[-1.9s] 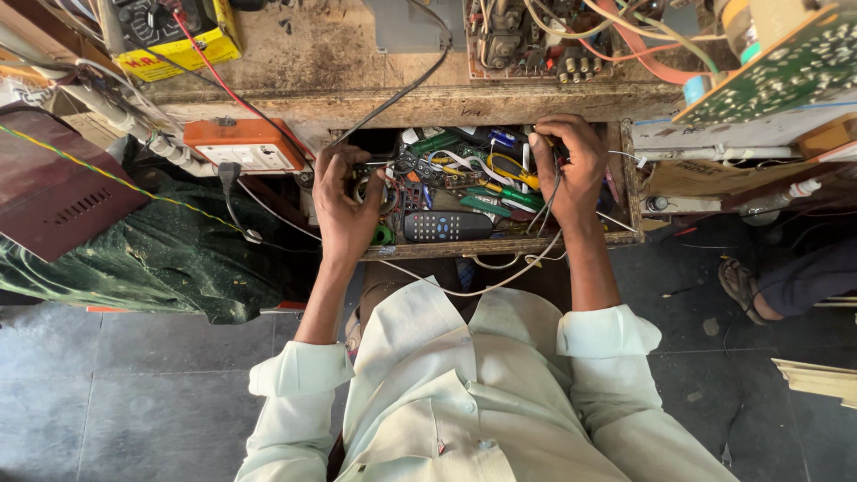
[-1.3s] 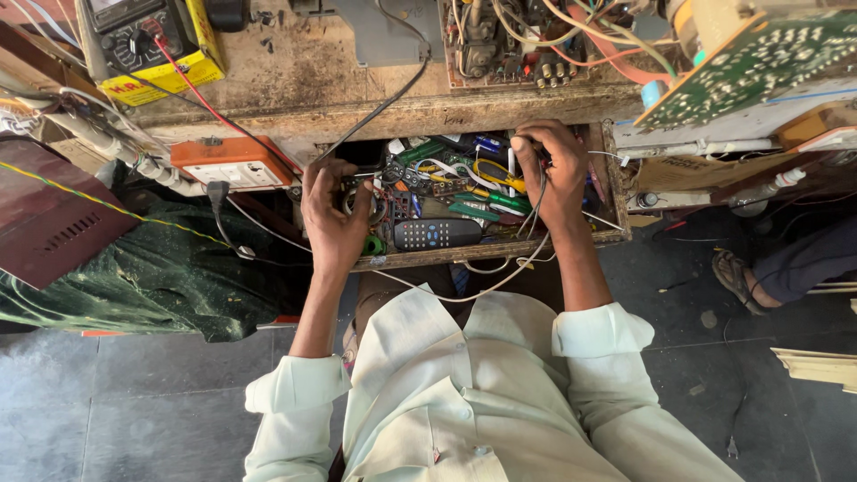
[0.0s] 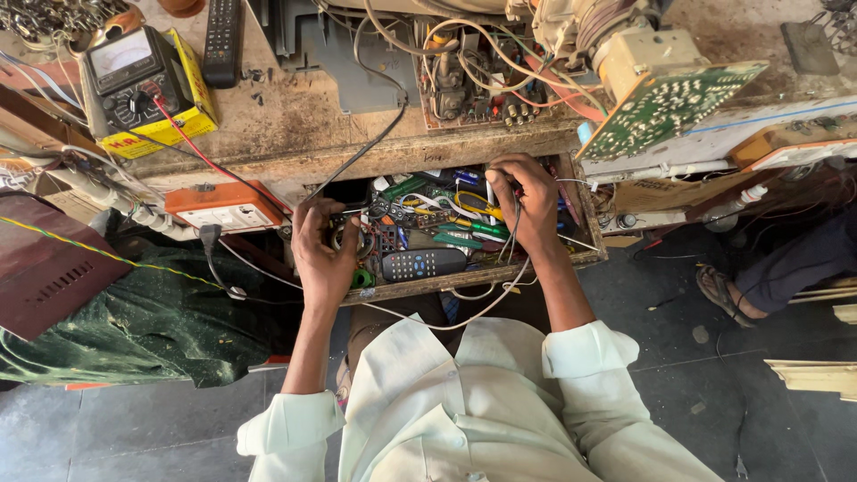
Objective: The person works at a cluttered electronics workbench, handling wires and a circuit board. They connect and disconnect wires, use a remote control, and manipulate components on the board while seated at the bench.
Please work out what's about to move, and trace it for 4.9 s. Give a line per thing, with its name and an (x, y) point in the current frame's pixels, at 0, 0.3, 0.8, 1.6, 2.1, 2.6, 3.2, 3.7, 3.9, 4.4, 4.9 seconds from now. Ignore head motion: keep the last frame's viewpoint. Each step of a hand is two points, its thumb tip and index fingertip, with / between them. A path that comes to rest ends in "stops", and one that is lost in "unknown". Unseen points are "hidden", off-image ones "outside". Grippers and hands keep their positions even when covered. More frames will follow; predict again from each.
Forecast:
left hand: (353, 220)/(340, 210) (352, 221)/(340, 212) (352, 219)/(342, 212) (352, 219)/(344, 213) (353, 220)/(345, 214) (361, 215)/(353, 205) (494, 186)/(507, 157) (488, 189)/(510, 153) (486, 190)/(506, 154) (486, 194)/(507, 160) (483, 195)/(502, 163)
right hand: (488, 172)/(492, 169) (488, 174)/(492, 170) (492, 168)/(496, 166) (492, 169)/(493, 170) (491, 168)/(492, 166) (488, 170)/(490, 167) (528, 166)/(519, 134) (525, 163)/(525, 133) (528, 163)/(528, 134) (525, 168)/(522, 138) (520, 169)/(514, 151)

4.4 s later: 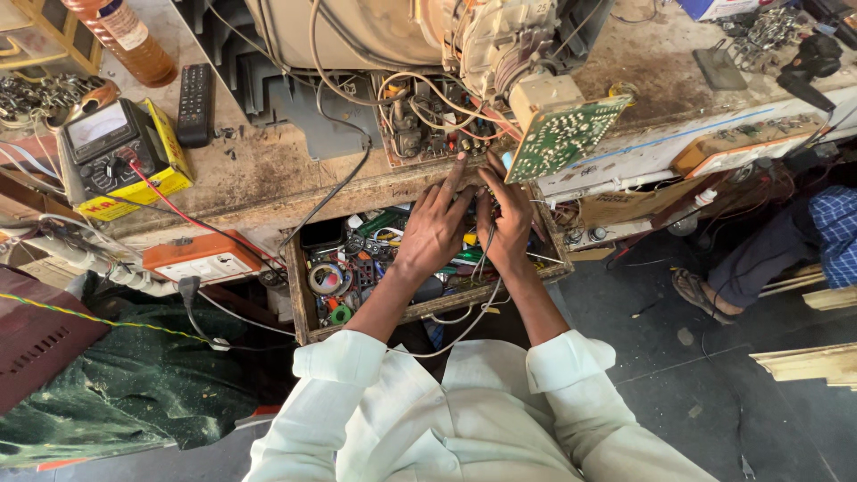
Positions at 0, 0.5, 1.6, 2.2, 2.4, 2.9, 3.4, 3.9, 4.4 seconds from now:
black remote control with red button: (194, 104) (194, 104) (194, 104) (194, 104) (194, 104) (189, 88) (184, 75) (156, 73) (248, 124)
left hand: (457, 221)/(472, 188) (454, 223)/(468, 191) (450, 223)/(456, 206) (451, 218)/(456, 199) (441, 204)/(442, 195) (165, 32)/outside (196, 52)/(175, 33) (175, 76)/(152, 32) (256, 142)/(247, 91)
right hand: (489, 195)/(482, 167) (485, 195)/(477, 180) (474, 207)/(461, 195) (473, 194)/(475, 186) (480, 191)/(479, 190) (475, 195)/(472, 193) stops

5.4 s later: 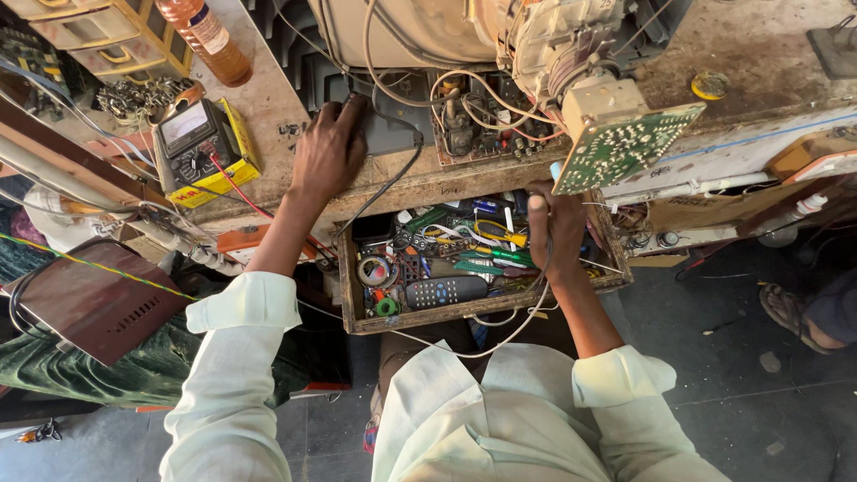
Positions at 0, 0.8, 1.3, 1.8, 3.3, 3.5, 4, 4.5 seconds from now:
grey AV cable with yellow and red plugs: (548, 260) (547, 248) (553, 248) (539, 231) (532, 230) (543, 231) stops
black remote control with red button: (351, 122) (332, 114) (320, 111) (323, 112) stops
left hand: (355, 136)/(359, 98) (338, 133)/(323, 108) (325, 129)/(309, 111) (327, 129)/(310, 109) (332, 130)/(315, 109) stops
right hand: (537, 199)/(531, 193) (524, 190)/(526, 195) (536, 190)/(536, 179) (527, 170)/(533, 167) (518, 167)/(528, 163) (530, 172)/(538, 166) (543, 177)/(552, 168) (541, 174)/(549, 166)

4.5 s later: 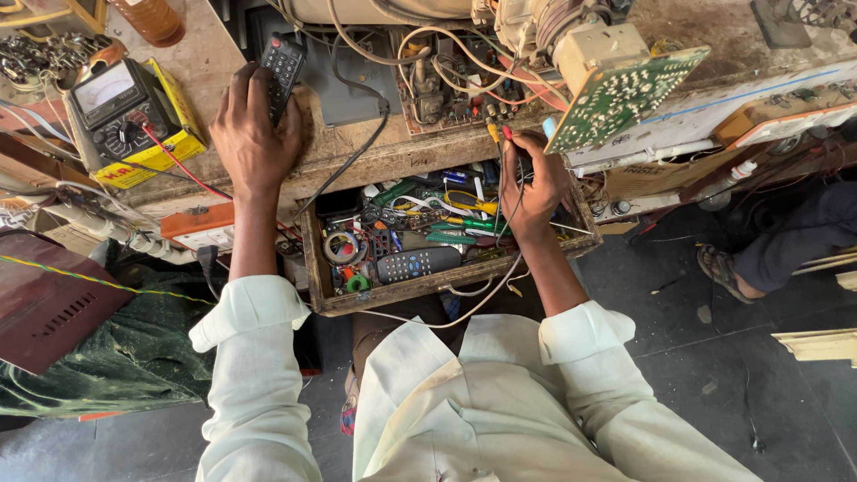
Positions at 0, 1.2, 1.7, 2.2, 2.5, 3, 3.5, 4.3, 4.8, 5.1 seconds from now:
black remote control with red button: (279, 75) (281, 78) (272, 77) (269, 75) (271, 73) (271, 75) (271, 76) (257, 75) (222, 74) (198, 73)
left hand: (289, 95)/(266, 73) (293, 98)/(269, 76) (286, 98)/(261, 73) (281, 92)/(256, 73) (282, 95)/(257, 73) (283, 95)/(257, 73) (285, 96)/(259, 75) (271, 93)/(240, 71) (243, 85)/(209, 75) (224, 82)/(187, 72)
right hand: (509, 143)/(518, 135) (499, 140)/(500, 131) (495, 145)/(498, 133) (502, 137)/(503, 125) (500, 140)/(496, 133) (507, 135)/(505, 123) (504, 135)/(505, 119) (508, 142)/(513, 134) stops

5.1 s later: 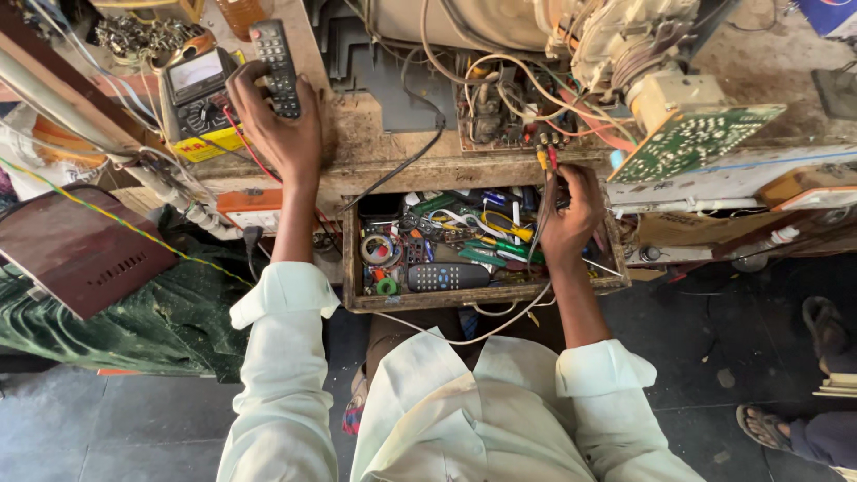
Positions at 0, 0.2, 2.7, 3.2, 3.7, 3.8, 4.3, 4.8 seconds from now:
grey AV cable with yellow and red plugs: (544, 218) (543, 219) (549, 228) (541, 289) stops
right hand: (552, 173)/(558, 166) (552, 175)/(559, 166) (560, 183)/(560, 177) (626, 214)/(639, 193) (602, 206)/(609, 192) (606, 203)/(610, 188) (608, 193)/(600, 183) (573, 200)/(581, 194)

